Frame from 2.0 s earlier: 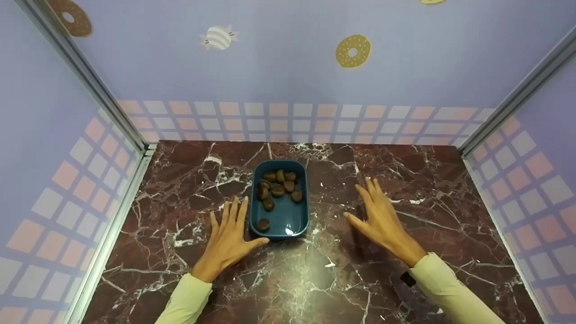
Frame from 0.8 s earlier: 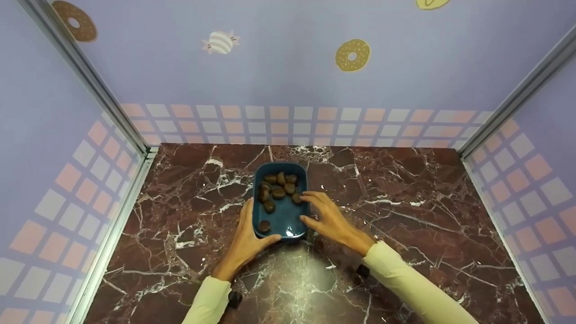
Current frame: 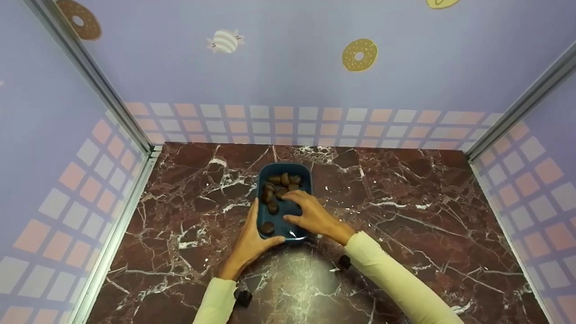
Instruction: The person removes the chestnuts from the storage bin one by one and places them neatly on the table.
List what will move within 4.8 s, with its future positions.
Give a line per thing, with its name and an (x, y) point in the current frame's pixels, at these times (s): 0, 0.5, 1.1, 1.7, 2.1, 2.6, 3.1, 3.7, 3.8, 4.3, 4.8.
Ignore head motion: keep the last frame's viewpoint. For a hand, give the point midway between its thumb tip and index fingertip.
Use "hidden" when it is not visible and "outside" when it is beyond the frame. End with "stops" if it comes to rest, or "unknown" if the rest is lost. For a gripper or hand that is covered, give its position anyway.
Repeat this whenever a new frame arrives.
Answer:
brown chestnut: (273, 207) (273, 207) (272, 209) (273, 209) (283, 203) (307, 198) (321, 199) (336, 202) stops
right hand: (280, 203) (273, 201) (269, 207) (270, 206) (280, 200) (301, 194) (318, 197) (334, 199) stops

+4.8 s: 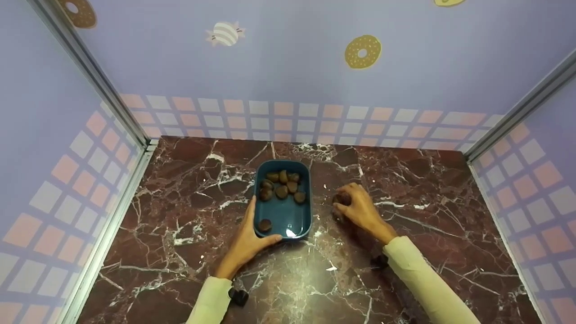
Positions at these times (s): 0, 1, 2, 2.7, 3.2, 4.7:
brown chestnut: (265, 225) (265, 225) (265, 225) (266, 225) (266, 225) (299, 198)
right hand: (332, 195) (292, 209) (267, 219) (262, 224) (262, 224) (296, 195)

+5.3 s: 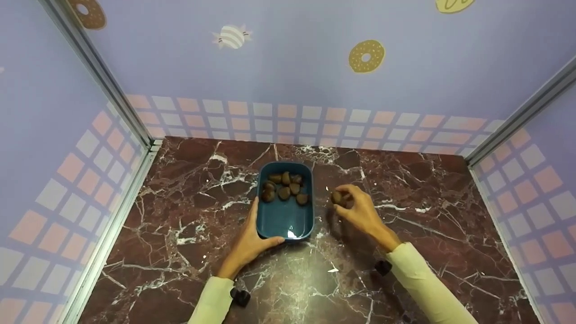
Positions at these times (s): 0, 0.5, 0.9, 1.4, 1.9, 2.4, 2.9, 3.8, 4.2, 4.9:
brown chestnut: (337, 197) (352, 201) (354, 203) stops
right hand: (333, 195) (348, 198) (348, 201) (350, 197) (327, 193) (304, 195) (298, 200) (300, 197) (298, 199) (304, 190)

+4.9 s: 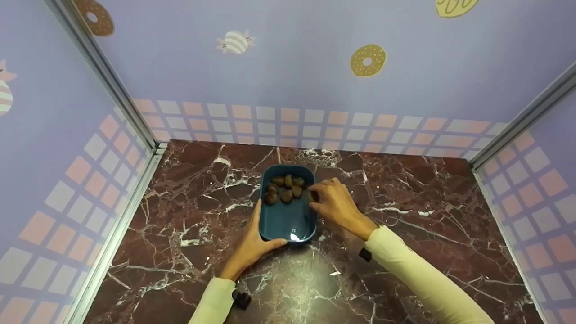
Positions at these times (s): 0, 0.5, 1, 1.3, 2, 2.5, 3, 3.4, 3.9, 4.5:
brown chestnut: (312, 196) (333, 196) (355, 195) (367, 199) (376, 209) stops
right hand: (306, 193) (326, 194) (351, 193) (361, 196) (371, 206) (370, 207) (370, 207) (370, 206) (367, 202) (350, 198)

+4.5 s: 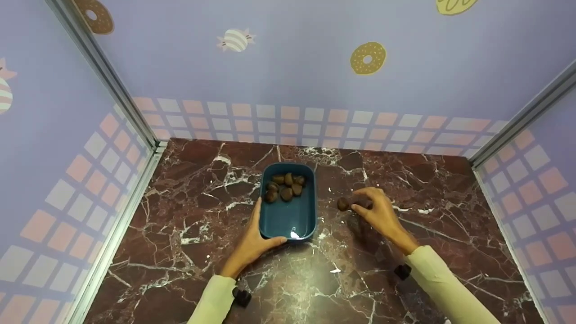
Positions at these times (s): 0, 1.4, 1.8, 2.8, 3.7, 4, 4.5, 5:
brown chestnut: (285, 193) (285, 193) (285, 193) (285, 193) (284, 197) (283, 199) (288, 203) (311, 201)
right hand: (350, 196) (304, 195) (295, 192) (284, 190) (280, 196) (280, 197) (283, 199) (305, 199)

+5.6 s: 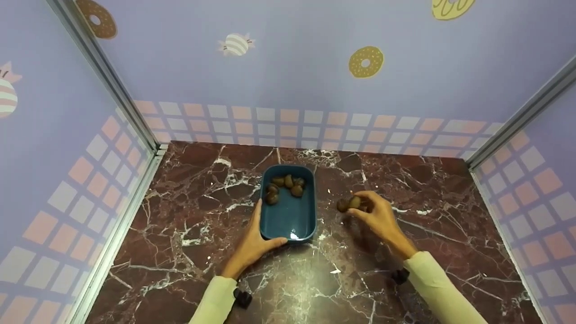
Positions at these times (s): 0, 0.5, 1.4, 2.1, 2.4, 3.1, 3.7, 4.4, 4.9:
brown chestnut: (355, 202) (373, 205) (388, 213) stops
right hand: (348, 199) (368, 202) (382, 208) (379, 209) (379, 208) (379, 208) (382, 207) (380, 210) (387, 202)

